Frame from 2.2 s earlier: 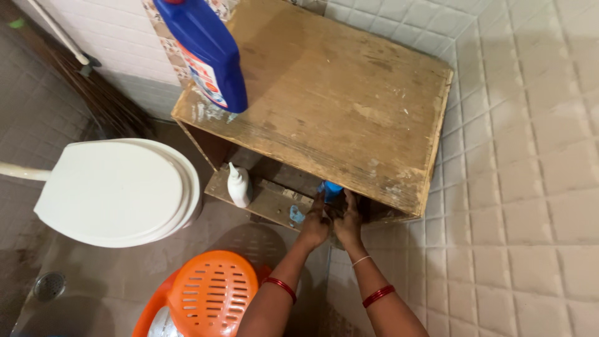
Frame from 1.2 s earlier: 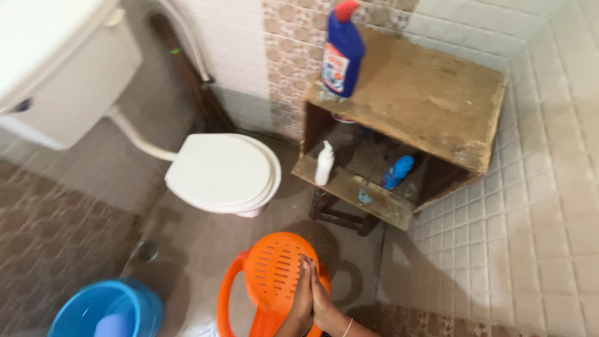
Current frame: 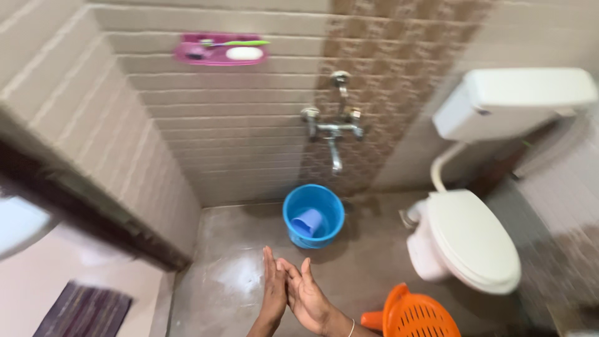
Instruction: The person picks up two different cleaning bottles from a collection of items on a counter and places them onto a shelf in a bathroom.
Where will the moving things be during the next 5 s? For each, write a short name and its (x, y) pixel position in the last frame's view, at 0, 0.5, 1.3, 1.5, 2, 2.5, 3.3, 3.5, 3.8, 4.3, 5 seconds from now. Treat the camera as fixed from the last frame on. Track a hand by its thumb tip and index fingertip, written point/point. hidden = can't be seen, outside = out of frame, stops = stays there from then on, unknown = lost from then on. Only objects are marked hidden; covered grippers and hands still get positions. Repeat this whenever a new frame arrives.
left hand: (278, 265)/(269, 250) (257, 260)/(230, 247) (125, 288)/(89, 291) (80, 304)/(42, 309) outside outside outside outside outside outside outside
right hand: (310, 261)/(277, 261) (255, 228)/(224, 238) (112, 266)/(87, 294) (61, 283)/(31, 314) outside outside outside outside outside outside outside

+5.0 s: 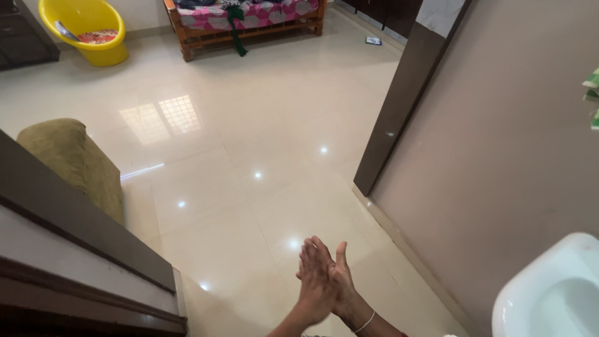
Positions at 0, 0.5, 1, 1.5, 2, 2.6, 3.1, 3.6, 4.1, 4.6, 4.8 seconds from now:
left hand: (340, 276)/(317, 243) (374, 254)/(357, 218) (353, 217)/(340, 193) (312, 165)/(306, 153) (332, 161)/(330, 145) (333, 85)/(327, 73) (316, 57)/(312, 51) (325, 55)/(323, 47) (350, 40)/(353, 33) (363, 35)/(364, 23) (366, 27)/(365, 14)
right hand: (346, 244)/(311, 237) (373, 219)/(339, 211) (361, 202)/(330, 194) (325, 155)/(303, 149) (343, 129)/(325, 129) (343, 76)/(322, 77) (325, 55)/(310, 59) (333, 48)/(321, 50) (353, 38)/(339, 38) (375, 20)/(363, 18) (374, 16)/(362, 15)

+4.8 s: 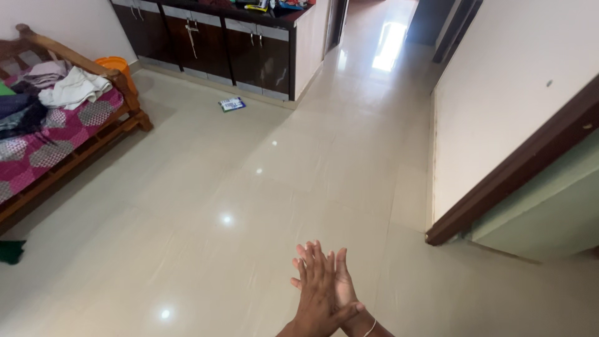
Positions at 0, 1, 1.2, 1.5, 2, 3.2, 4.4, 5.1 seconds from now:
left hand: (364, 305)/(327, 250) (343, 166)/(329, 142) (336, 149)/(323, 131) (307, 131)/(294, 119) (278, 102)/(267, 91) (283, 58)/(274, 50) (281, 23)/(276, 19) (280, 14)/(272, 13)
right hand: (352, 246)/(309, 237) (332, 133)/(305, 134) (328, 123)/(302, 127) (313, 114)/(290, 118) (278, 87)/(259, 92) (288, 54)/(274, 61) (288, 27)/(278, 31) (283, 21)/(272, 28)

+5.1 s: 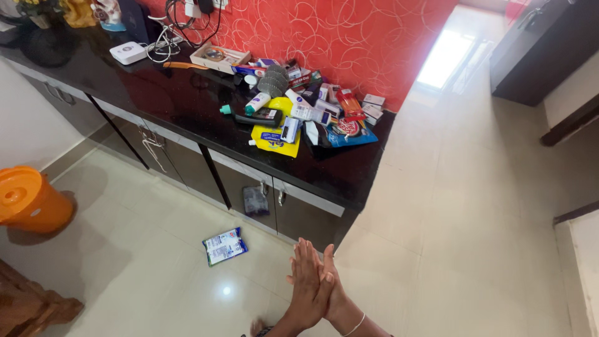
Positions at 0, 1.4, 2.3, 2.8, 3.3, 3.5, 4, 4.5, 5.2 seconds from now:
purple fabric softener bottle: (312, 91) (312, 91) (318, 90) (318, 98) (316, 84) (328, 97) (297, 106) (272, 121) (277, 143)
left hand: (329, 276)/(307, 245) (278, 144)/(267, 133) (301, 100)/(292, 96) (302, 103)/(292, 99) (299, 104)/(292, 102) (297, 110)/(292, 106) (290, 114)/(293, 112) (273, 128)/(275, 122) (276, 150)/(283, 142)
right hand: (332, 249)/(302, 244) (276, 136)/(267, 138) (308, 111)/(304, 104) (314, 121)/(305, 112) (318, 96)/(321, 84) (334, 102)/(342, 97) (316, 120)/(321, 114) (272, 145)/(284, 132) (272, 171)/(287, 155)

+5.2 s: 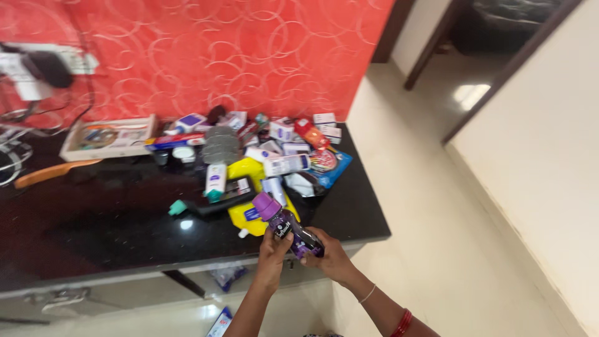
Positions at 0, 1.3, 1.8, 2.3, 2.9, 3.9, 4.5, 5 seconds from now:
purple fabric softener bottle: (289, 227) outside outside outside outside hidden hidden hidden
left hand: (292, 235)/(286, 219) outside outside outside outside unknown
right hand: (302, 263)/(302, 232) outside outside outside outside unknown

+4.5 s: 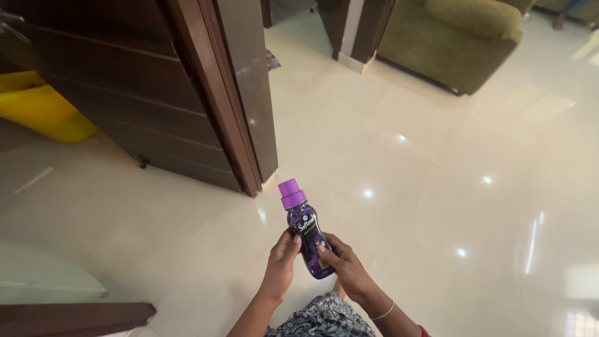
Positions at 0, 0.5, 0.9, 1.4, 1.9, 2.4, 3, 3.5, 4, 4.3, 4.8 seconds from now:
purple fabric softener bottle: (306, 229) (344, 162) (356, 137) (352, 88) (347, 57) (354, 24) (337, 7) outside outside outside outside
left hand: (298, 236)/(309, 228) (336, 162)/(346, 163) (357, 136)/(354, 134) (355, 81)/(350, 81) (351, 49)/(345, 52) (357, 17)/(347, 21) (336, 5)/(332, 9) outside outside outside outside
right hand: (319, 245)/(311, 236) (357, 174)/(347, 170) (367, 147)/(359, 145) (356, 97)/(353, 99) (350, 68)/(349, 71) (362, 31)/(355, 35) (346, 14)/(344, 11) outside outside outside outside

